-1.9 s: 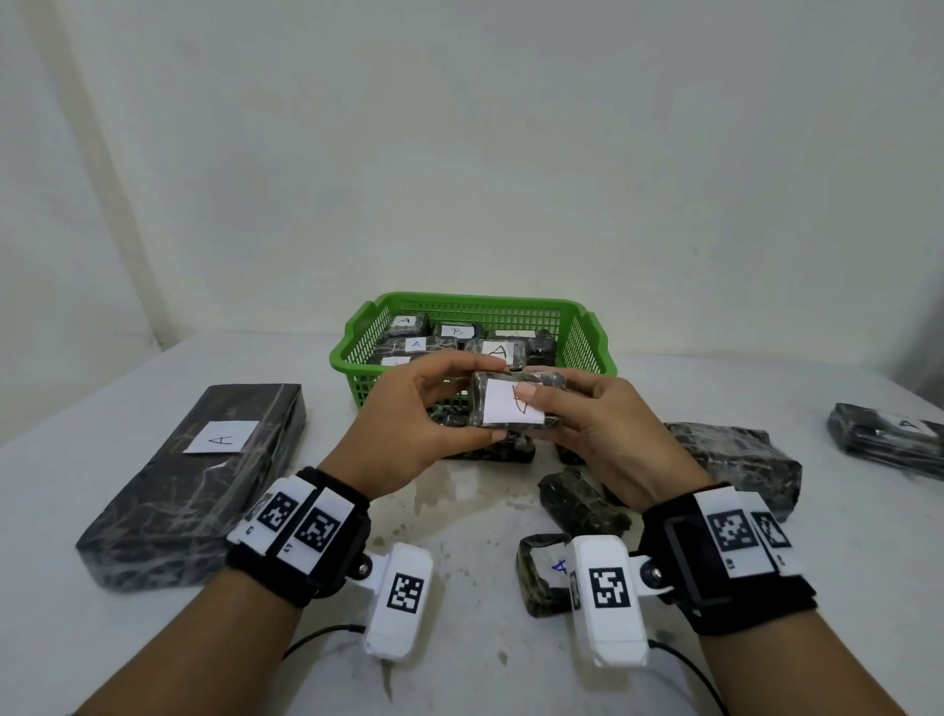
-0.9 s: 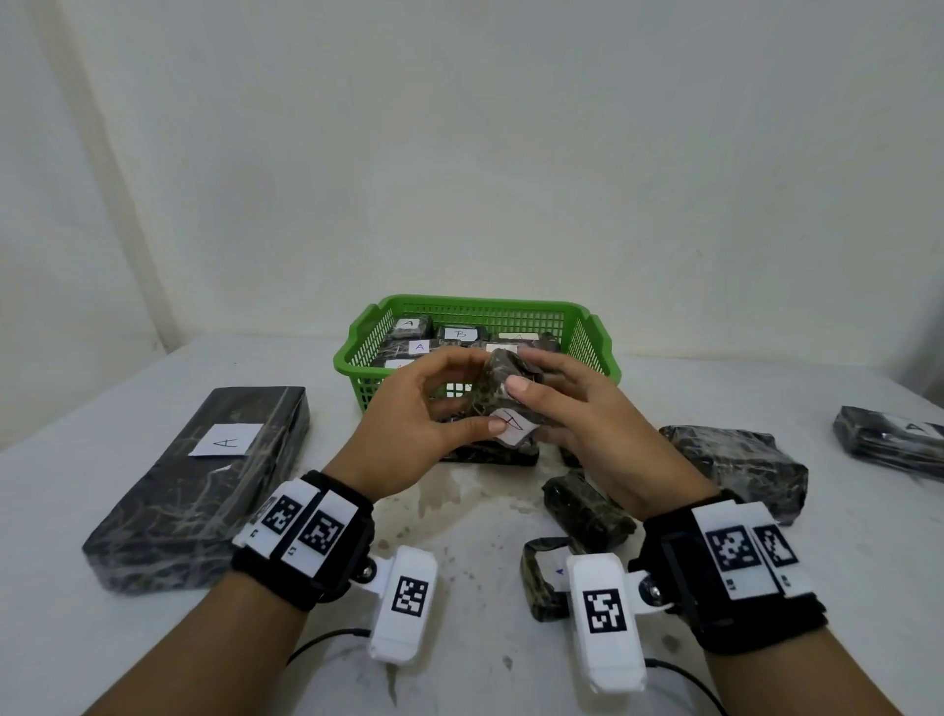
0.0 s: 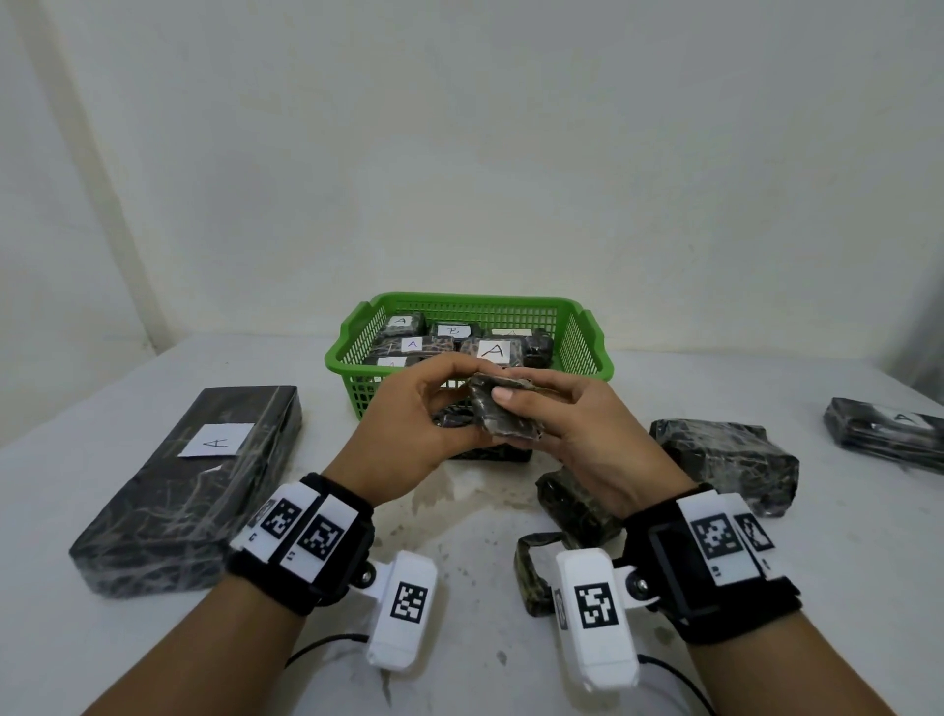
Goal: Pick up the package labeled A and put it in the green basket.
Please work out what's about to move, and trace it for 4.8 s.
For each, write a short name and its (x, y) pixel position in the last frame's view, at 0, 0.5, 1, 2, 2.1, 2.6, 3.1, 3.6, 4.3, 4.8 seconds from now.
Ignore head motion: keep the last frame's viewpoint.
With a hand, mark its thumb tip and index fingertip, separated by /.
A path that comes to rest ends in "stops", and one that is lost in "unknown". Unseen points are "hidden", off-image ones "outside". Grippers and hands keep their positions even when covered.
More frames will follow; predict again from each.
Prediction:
small dark wrapped package with red A label: (503, 407) (497, 378) (496, 390) (492, 394) (493, 400) (507, 383) (504, 395) (498, 383) (565, 327) (533, 348)
left hand: (497, 436)/(495, 378) (493, 430)/(479, 336) (496, 430)/(483, 338) (493, 436)/(489, 367) (496, 436)/(492, 366) (495, 440)/(483, 338) (507, 436)/(487, 342) (475, 385)/(469, 344) (526, 366)/(517, 339) (528, 374)/(506, 383)
right hand: (503, 394)/(498, 372) (505, 423)/(522, 338) (509, 402)/(520, 344) (503, 406)/(501, 372) (490, 414)/(507, 368) (512, 402)/(528, 340) (523, 382)/(517, 358) (529, 386)/(515, 371) (580, 317)/(581, 335) (540, 340)/(563, 354)

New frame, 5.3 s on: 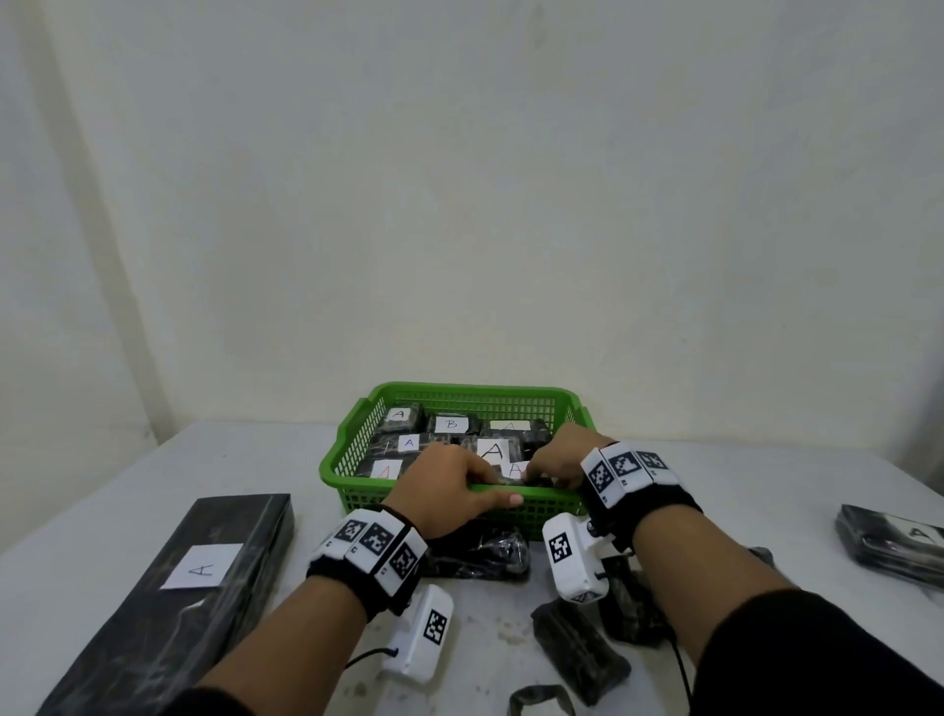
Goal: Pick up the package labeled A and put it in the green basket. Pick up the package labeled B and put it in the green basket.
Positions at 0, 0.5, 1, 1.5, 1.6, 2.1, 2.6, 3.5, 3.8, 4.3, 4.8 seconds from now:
small dark wrapped package with green B label: (580, 650) (580, 650) (580, 650) (580, 650) (580, 650) (580, 649) (571, 608) (495, 495) (497, 515) (509, 540) (506, 531)
left hand: (523, 493)/(498, 492) (522, 495)/(491, 496) (522, 496)/(492, 495) (516, 500)/(511, 475) (519, 514)/(519, 482) (548, 624)/(585, 584) (546, 611)/(556, 575) (472, 502)/(479, 477) (482, 524)/(486, 495) (491, 550)/(496, 508) (491, 557)/(493, 504)
right hand: (522, 476)/(544, 478) (521, 479)/(547, 478) (532, 457)/(558, 471) (572, 493)/(586, 448) (574, 519)/(587, 465) (583, 653)/(586, 586) (585, 626)/(575, 573) (516, 503)/(520, 480) (496, 514)/(507, 494) (506, 533)/(515, 513) (511, 539)/(518, 509)

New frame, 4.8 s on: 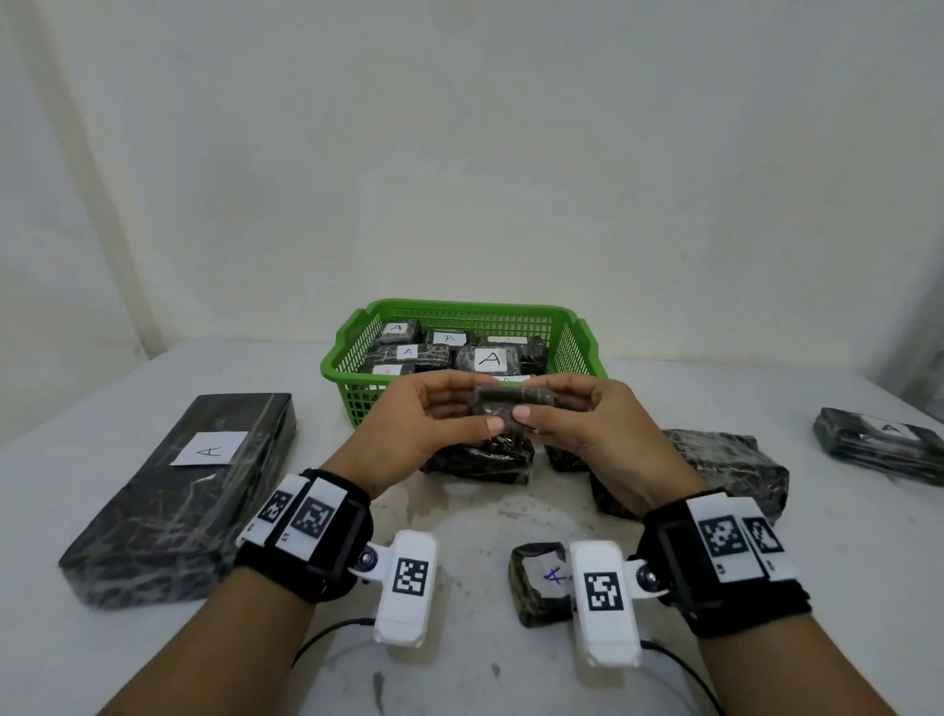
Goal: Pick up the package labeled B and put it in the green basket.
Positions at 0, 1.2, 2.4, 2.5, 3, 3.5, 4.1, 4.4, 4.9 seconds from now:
small dark wrapped package with green B label: (510, 407) (513, 403) (520, 411) (520, 411) (528, 417) (518, 409) (518, 406) (515, 403) (510, 402)
left hand: (495, 431)/(497, 387) (493, 436)/(498, 387) (500, 442)/(507, 394) (497, 440)/(507, 393) (505, 448)/(515, 399) (497, 442)/(505, 387) (505, 427)/(510, 382) (498, 423)/(499, 379) (498, 425)/(497, 379)
right hand: (515, 416)/(520, 391) (517, 408)/(518, 392) (508, 416)/(512, 396) (511, 419)/(510, 395) (511, 417)/(515, 398) (525, 409)/(520, 398) (520, 395)/(516, 389) (529, 405)/(523, 392) (526, 401)/(524, 389)

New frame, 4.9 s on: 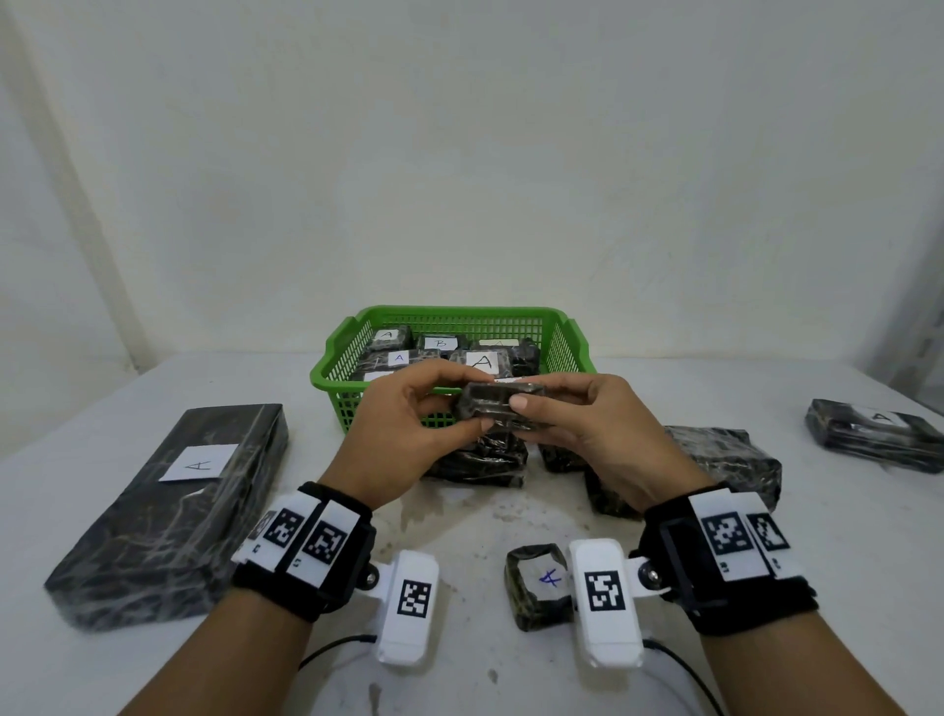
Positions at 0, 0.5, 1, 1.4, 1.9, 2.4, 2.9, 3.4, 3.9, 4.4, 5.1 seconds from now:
left hand: (489, 428)/(486, 382) (484, 416)/(481, 363) (493, 436)/(498, 381) (484, 425)/(483, 367) (495, 420)/(496, 366) (500, 423)/(493, 372) (496, 425)/(486, 378) (498, 433)/(493, 387) (491, 429)/(485, 384) (501, 432)/(484, 352) (498, 442)/(488, 357)
right hand: (516, 402)/(514, 391) (511, 415)/(518, 355) (502, 404)/(507, 388) (508, 407)/(515, 377) (512, 400)/(514, 354) (498, 393)/(482, 392) (508, 384)/(485, 389) (497, 390)/(482, 392) (492, 404)/(485, 388) (499, 405)/(506, 354) (513, 391)/(504, 366)

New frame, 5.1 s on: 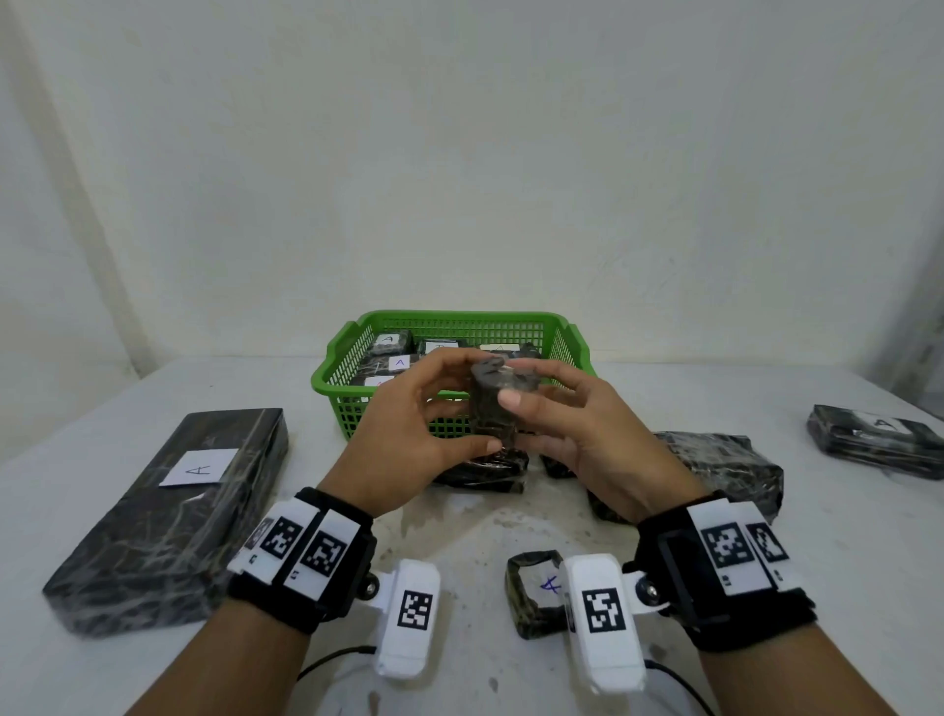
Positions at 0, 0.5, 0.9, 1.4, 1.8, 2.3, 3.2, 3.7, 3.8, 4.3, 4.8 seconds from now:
small dark wrapped package with green B label: (501, 396) (492, 410) (478, 402) (484, 412) (498, 394) (508, 409) (555, 342) (509, 353) (509, 353) (451, 354) (385, 371)
left hand: (499, 447)/(488, 363) (495, 438)/(493, 389) (485, 431)/(480, 382) (484, 435)/(485, 388) (495, 437)/(488, 359) (488, 447)/(499, 376) (506, 380)/(503, 385) (497, 378)/(463, 404) (498, 379)/(457, 404) (430, 371)/(401, 393) (367, 403)/(357, 389)
right hand: (514, 397)/(505, 371) (496, 402)/(488, 396) (502, 402)/(495, 386) (479, 430)/(489, 392) (498, 410)/(511, 362) (528, 388)/(527, 377) (558, 335)/(567, 335) (511, 345)/(519, 356) (516, 348)/(521, 358) (460, 351)/(467, 358) (386, 368)/(414, 375)

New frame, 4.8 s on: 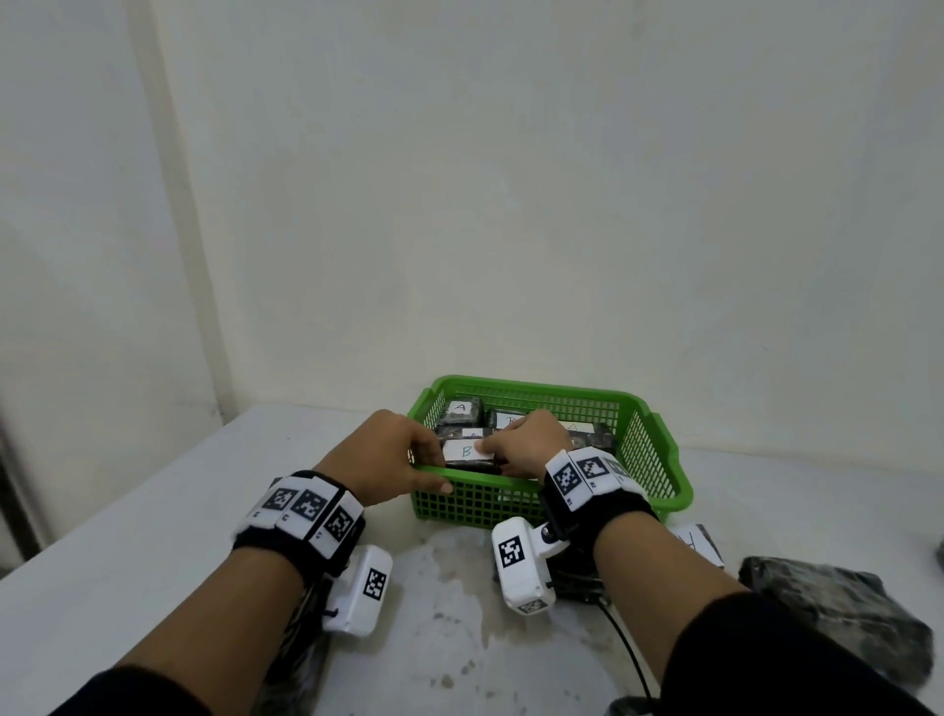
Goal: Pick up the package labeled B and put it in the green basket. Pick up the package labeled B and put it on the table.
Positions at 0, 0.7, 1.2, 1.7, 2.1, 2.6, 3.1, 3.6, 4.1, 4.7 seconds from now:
small dark wrapped package with green B label: (469, 453) (453, 456) (449, 456) stops
medium black plastic-wrapped package: (836, 613) (836, 613) (836, 613) (836, 613) (820, 620) (860, 599) (721, 497) (595, 477) (597, 505) (607, 513)
left hand: (452, 489)/(442, 471) (445, 492)/(436, 470) (506, 455)/(490, 450) (680, 553)/(673, 542) (777, 625)/(755, 542) (837, 612)/(792, 535) (722, 501)/(675, 446) (587, 480)/(571, 465) (578, 500)/(568, 487) (582, 549)/(566, 464)
right hand: (467, 446)/(492, 454) (449, 451)/(477, 456) (560, 435)/(567, 425) (726, 594)/(711, 518) (840, 657)/(793, 548) (883, 630)/(871, 530) (744, 492)/(705, 472) (613, 493)/(617, 461) (621, 526)/(614, 479) (656, 517)/(639, 475)

